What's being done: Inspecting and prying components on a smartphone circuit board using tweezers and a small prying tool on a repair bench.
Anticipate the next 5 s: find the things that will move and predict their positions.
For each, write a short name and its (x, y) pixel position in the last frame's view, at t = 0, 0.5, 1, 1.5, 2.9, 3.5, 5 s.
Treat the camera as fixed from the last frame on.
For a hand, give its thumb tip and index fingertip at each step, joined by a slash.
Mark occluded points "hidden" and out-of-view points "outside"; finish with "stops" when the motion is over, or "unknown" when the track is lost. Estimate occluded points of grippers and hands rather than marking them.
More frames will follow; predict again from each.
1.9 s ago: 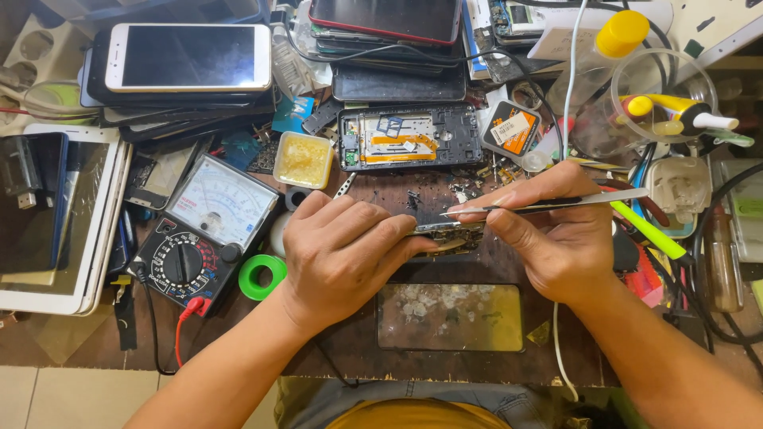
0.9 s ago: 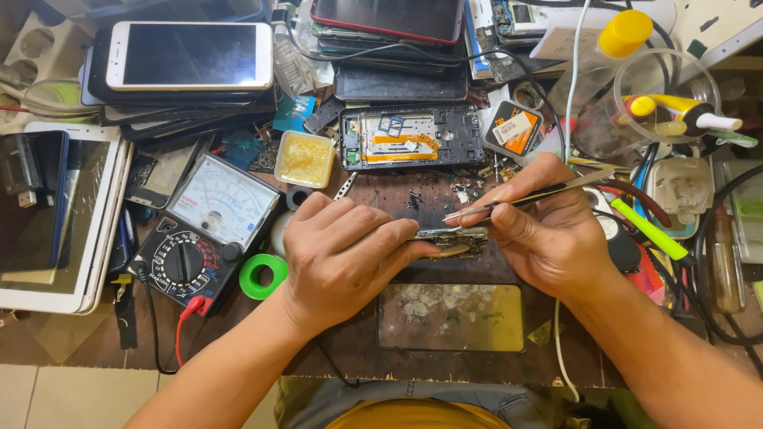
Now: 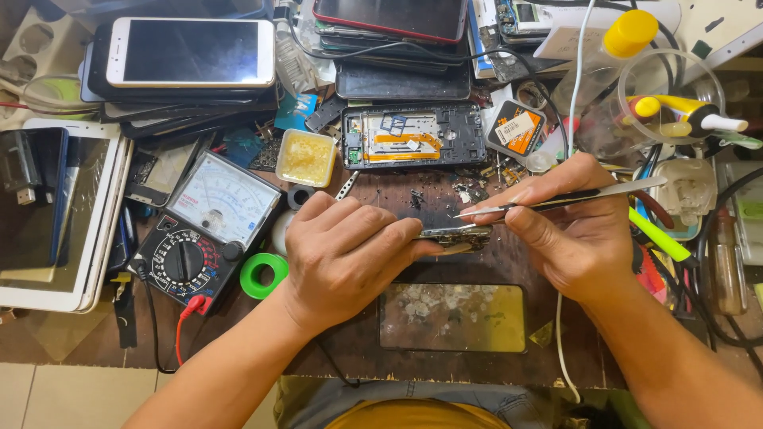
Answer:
metal tweezers with black grip: (560, 199) (548, 205) (532, 200) (529, 199) (555, 208) (561, 203) (541, 213)
right hand: (511, 219)/(528, 200) (499, 225)/(517, 206) (495, 218)/(508, 202) (498, 220)/(505, 206) (507, 231)/(523, 209) (515, 226)/(529, 205) (491, 233)/(504, 215)

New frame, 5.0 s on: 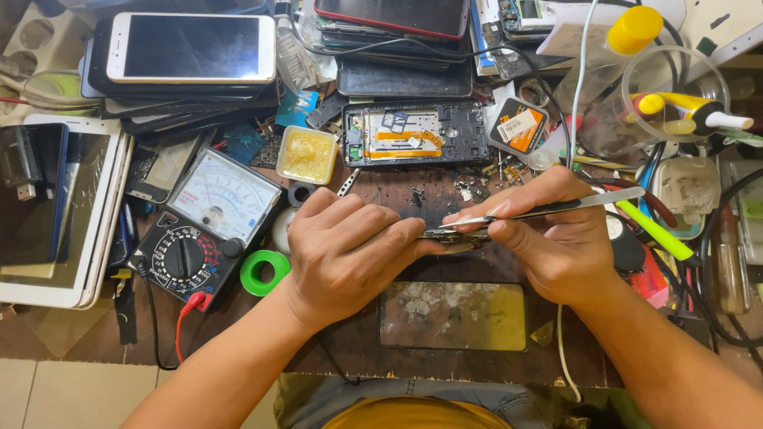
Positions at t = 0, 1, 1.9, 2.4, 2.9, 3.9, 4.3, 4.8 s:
metal tweezers with black grip: (544, 210) (524, 205) (533, 221) (520, 207) (518, 208) (529, 207) (565, 189) (570, 183)
left hand: (448, 244)/(412, 232) (449, 242)/(413, 231) (446, 237)/(414, 227) (450, 242)/(415, 230) (442, 238)/(414, 226) (441, 232)/(431, 213) stops
right hand: (492, 229)/(506, 212) (491, 219)/(496, 206) (484, 234)/(496, 220) (489, 221)/(497, 210) (489, 220)/(501, 210) (502, 217)/(508, 203) (520, 201)/(526, 188) (532, 203)/(517, 191)

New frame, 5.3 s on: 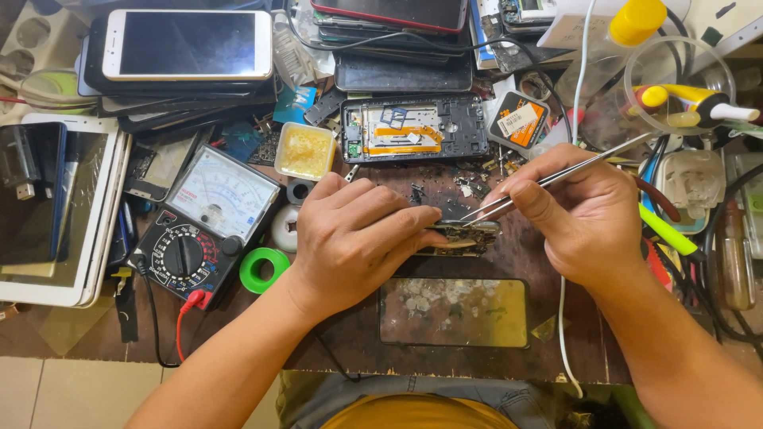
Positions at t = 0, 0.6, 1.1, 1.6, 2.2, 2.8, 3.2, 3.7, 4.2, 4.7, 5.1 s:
metal tweezers with black grip: (557, 178) (556, 181) (562, 203) (571, 208) (572, 197) (565, 191) (566, 191) (561, 196) (551, 199) (545, 198) (561, 194)
left hand: (446, 232)/(429, 217) (447, 235)/(429, 217) (445, 233)/(433, 215) (432, 229)/(447, 227) (427, 225)/(445, 233) (427, 225)/(445, 233) (429, 226)/(444, 232) (426, 224)/(445, 235) (427, 226)/(442, 236) (426, 228)/(440, 238) (438, 231)/(444, 241)
right hand: (514, 184)/(511, 191) (515, 189)/(511, 195) (519, 218)/(514, 220) (521, 222)/(518, 217) (522, 209)/(520, 205) (523, 203)/(516, 206) (524, 201)/(517, 202) (517, 207)/(513, 206) (511, 210)/(508, 206) (520, 209)/(507, 202) (532, 205)/(518, 198)

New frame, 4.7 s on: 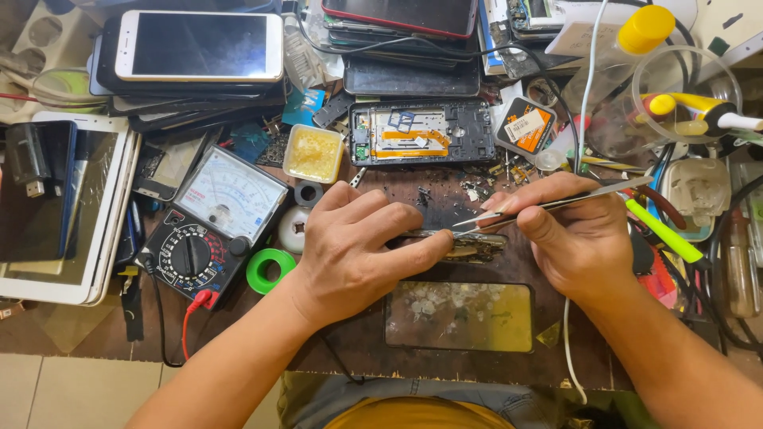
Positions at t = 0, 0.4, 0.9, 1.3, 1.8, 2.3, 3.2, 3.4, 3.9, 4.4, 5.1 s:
metal tweezers with black grip: (553, 204) (570, 200) (588, 206) (576, 205) (567, 206) (580, 219) (587, 196) (584, 196) (578, 192) (577, 206) (640, 176)
left hand: (435, 232)/(448, 242) (447, 235)/(452, 245) (441, 233)/(451, 241) (437, 228)/(450, 241) (439, 229)/(450, 240) (447, 239)/(441, 233) (440, 231)/(470, 234) (441, 229)/(469, 238) (439, 224)/(446, 230) (443, 224)/(438, 229) (429, 215)/(422, 212)
right hand: (528, 214)/(514, 207) (541, 210)/(526, 203) (545, 215)/(529, 218) (535, 216)/(522, 218) (534, 218)/(525, 215) (530, 233)/(523, 235) (540, 208)/(534, 205) (538, 209)/(527, 207) (539, 205)/(521, 204) (537, 218)/(527, 222) (599, 178)/(575, 174)

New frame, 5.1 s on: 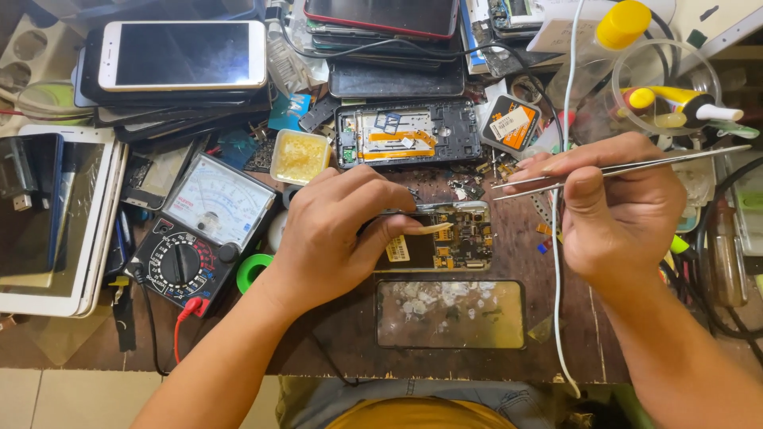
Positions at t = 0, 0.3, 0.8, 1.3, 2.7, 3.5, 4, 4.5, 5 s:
metal tweezers with black grip: (620, 169) (620, 172) (576, 182) (602, 244) (560, 253) (553, 318) (559, 313) (557, 316) (554, 321)
opened smartphone with exposed blue circuit board: (427, 238) (423, 251) stops
left hand: (415, 215)/(408, 211) (425, 227)/(417, 221) (441, 252)/(403, 229) (431, 305)/(420, 238) (436, 296)/(422, 234) (435, 296)/(419, 236) stops
right hand: (580, 172)/(558, 169) (576, 178)/(561, 177) (513, 193)/(517, 194) (515, 244)/(520, 230) (512, 263)/(508, 254) (515, 313)/(501, 298) (516, 309)/(506, 297) (516, 309)/(507, 298) (515, 308)/(500, 303)

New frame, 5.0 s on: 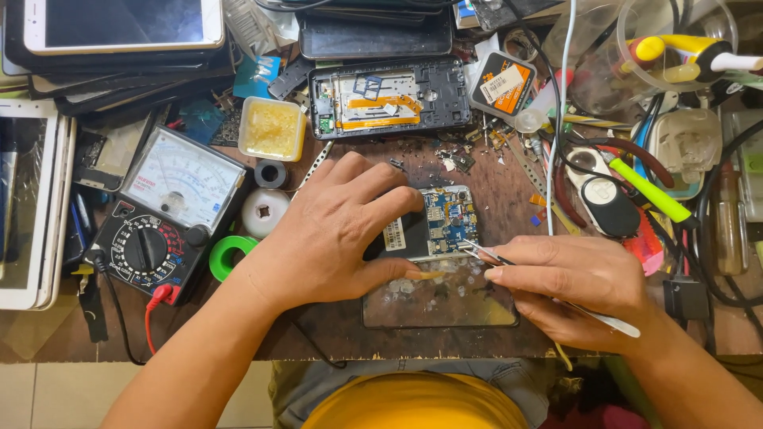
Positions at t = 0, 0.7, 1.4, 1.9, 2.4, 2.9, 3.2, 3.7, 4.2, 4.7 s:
metal tweezers with black grip: (551, 292) (560, 255) (565, 239) (578, 239) (558, 233) (527, 240) (524, 240) (522, 241) stops
right hand: (510, 280)/(494, 275) (517, 268)/(512, 258) (551, 243)/(556, 223) (568, 243)/(563, 228) (535, 238)/(547, 227) (515, 241)/(528, 234) (509, 240)/(523, 236) (509, 239)/(523, 237) (502, 239)/(507, 231) (509, 237)/(506, 230)

